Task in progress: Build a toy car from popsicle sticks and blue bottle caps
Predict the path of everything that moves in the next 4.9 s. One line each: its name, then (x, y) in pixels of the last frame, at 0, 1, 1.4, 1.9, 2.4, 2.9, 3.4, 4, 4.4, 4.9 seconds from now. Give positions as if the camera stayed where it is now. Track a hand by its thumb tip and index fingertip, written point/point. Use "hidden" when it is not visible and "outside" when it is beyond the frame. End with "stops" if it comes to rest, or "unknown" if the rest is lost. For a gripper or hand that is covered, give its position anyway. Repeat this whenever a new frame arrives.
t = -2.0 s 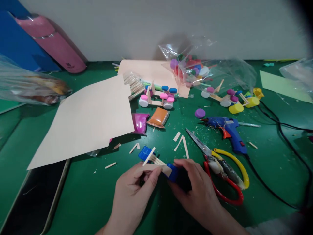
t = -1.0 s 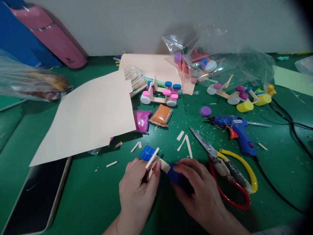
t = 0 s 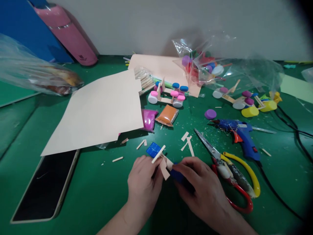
popsicle-stick toy car with blue cap wheels: (165, 161) (165, 162) (166, 161) (165, 161) (165, 161) (164, 161) (165, 160) (164, 165) (165, 170) (163, 170)
short flat popsicle-stick piece: (164, 170) (165, 169) (164, 169) (165, 157) (163, 153) (162, 157) (162, 157) (162, 159) (163, 162) (166, 168)
left hand: (162, 161)/(165, 164) (163, 161)/(165, 162) (162, 162)/(165, 162) (164, 163)/(164, 167) (159, 158)/(150, 148) (158, 155)/(149, 141) (159, 155)/(150, 138) (159, 157)/(151, 136) (159, 159)/(152, 137) (161, 163)/(153, 139)
right hand: (181, 181)/(171, 167) (180, 181)/(168, 169) (179, 180)/(169, 168) (178, 180)/(170, 168) (179, 178)/(170, 167) (179, 179)/(170, 168) (178, 180)/(172, 168) (172, 184)/(168, 173) (174, 172)/(170, 163) (171, 165)/(163, 165)

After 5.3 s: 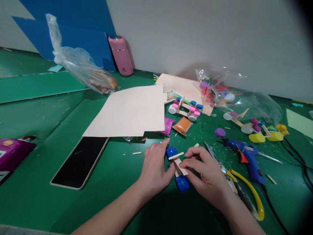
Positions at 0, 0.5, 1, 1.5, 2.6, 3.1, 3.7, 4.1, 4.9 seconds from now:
short flat popsicle-stick piece: (181, 167) (179, 160) (178, 159) (177, 158) hidden hidden hidden hidden hidden
left hand: (172, 162)/(172, 141) (172, 161)/(171, 140) (171, 161)/(173, 139) (171, 160)/(173, 139) (177, 156)/(177, 146) (178, 157)/(176, 144) (174, 159)/(180, 155) (175, 158)/(180, 156) (176, 161)/(181, 160)
right hand: (187, 167)/(179, 168) (187, 165)/(184, 162) (180, 161)/(179, 159) (180, 160)/(182, 162) (182, 160)/(183, 160) (180, 161)/(181, 161) (180, 161)/(178, 152) (181, 158)/(176, 156) (177, 172)/(182, 164)

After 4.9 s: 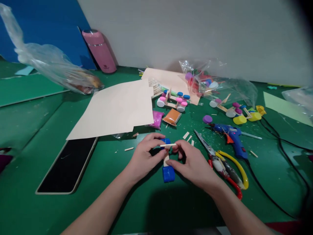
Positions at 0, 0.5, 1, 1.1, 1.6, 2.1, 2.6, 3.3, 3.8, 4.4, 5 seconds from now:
left hand: (166, 150)/(171, 149) (165, 149)/(170, 148) (160, 149)/(163, 141) (156, 154)/(158, 147) (162, 180)/(167, 167) (164, 181)/(166, 170) (165, 180)/(165, 168) (163, 180)/(167, 169) (165, 182)/(167, 164) (170, 187)/(171, 157) (170, 189)/(170, 168)
right hand: (169, 161)/(173, 152) (169, 162)/(177, 154) (168, 162)/(176, 155) (170, 159)/(177, 156) (172, 171)/(167, 172) (173, 170)/(168, 172) (173, 171)/(167, 170) (175, 173)/(169, 172) stops

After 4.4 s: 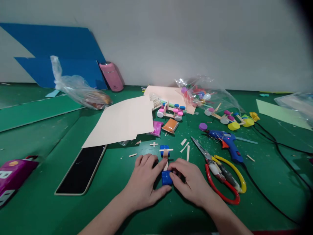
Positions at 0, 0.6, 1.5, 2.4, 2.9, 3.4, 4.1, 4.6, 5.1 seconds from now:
popsicle-stick toy car with blue cap wheels: (166, 164) (165, 164) (166, 166) (167, 171) (165, 177) stops
short flat popsicle-stick piece: (166, 153) (165, 154) (167, 153) (171, 149) (174, 157) (175, 158) stops
scissors with red and yellow handles: (217, 169) (217, 169) (214, 168) (219, 175) (213, 180) (210, 178) (211, 180) (210, 179) (209, 178)
left hand: (169, 188)/(170, 160) (169, 190)/(169, 171) (167, 157)/(168, 147) (175, 160)/(177, 160) (173, 165)/(175, 171) (173, 166)/(176, 172) (174, 168)/(176, 175) (174, 169)/(175, 177) (175, 168)/(173, 178)
right hand: (172, 175)/(168, 174) (172, 175)/(168, 176) (219, 176)/(219, 161) (214, 185)/(217, 161) (212, 195)/(212, 164) (213, 191)/(212, 163) (213, 190)/(210, 165) (212, 188)/(207, 165) (211, 187)/(207, 164)

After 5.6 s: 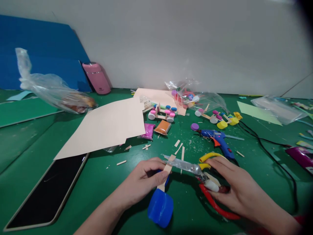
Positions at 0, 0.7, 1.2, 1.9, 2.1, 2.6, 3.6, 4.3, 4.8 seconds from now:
short flat popsicle-stick piece: (169, 164) (167, 166) (167, 167) (163, 167) (163, 165) hidden hidden hidden hidden
scissors with red and yellow handles: (206, 178) (214, 165) (215, 163) (207, 166) stops
left hand: (170, 172)/(169, 183) (171, 172)/(171, 182) (170, 170)/(175, 175) (166, 164)/(170, 173) (165, 164)/(172, 169) (165, 164)/(173, 163) (162, 163)/(166, 160) (161, 161)/(164, 158) (161, 163)/(164, 160)
right hand: (210, 186)/(203, 165) (212, 170)/(214, 155) (214, 169)/(215, 155) (203, 170)/(204, 156) (172, 168)/(171, 158) (167, 164)/(165, 162) (166, 164)/(161, 163) (166, 163)/(158, 161) (166, 163)/(158, 162)

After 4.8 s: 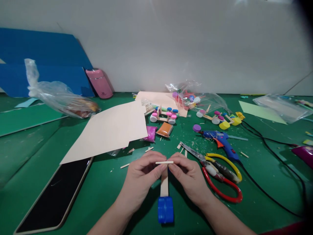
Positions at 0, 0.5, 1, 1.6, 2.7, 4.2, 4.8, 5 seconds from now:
popsicle-stick toy car with blue cap wheels: (165, 187) (166, 187) (169, 180) (168, 179) (164, 188) (158, 190) (158, 185) (158, 187)
blue hot glue gun: (221, 139) (221, 139) (221, 139) (221, 139) (221, 139) (221, 139) (223, 136) (227, 138)
left hand: (165, 166)/(168, 163) (166, 166)/(168, 164) (166, 165)/(168, 158) (167, 165)/(173, 164) (171, 167)/(178, 167) (166, 164)/(170, 171) (165, 162)/(168, 165) (165, 161)/(168, 165)
right hand: (170, 165)/(162, 165) (169, 165)/(163, 166) (170, 165)/(165, 161) (176, 160)/(171, 154) (176, 168)/(169, 163) (202, 156)/(199, 149) (227, 144)/(225, 146) (229, 151)/(224, 151)

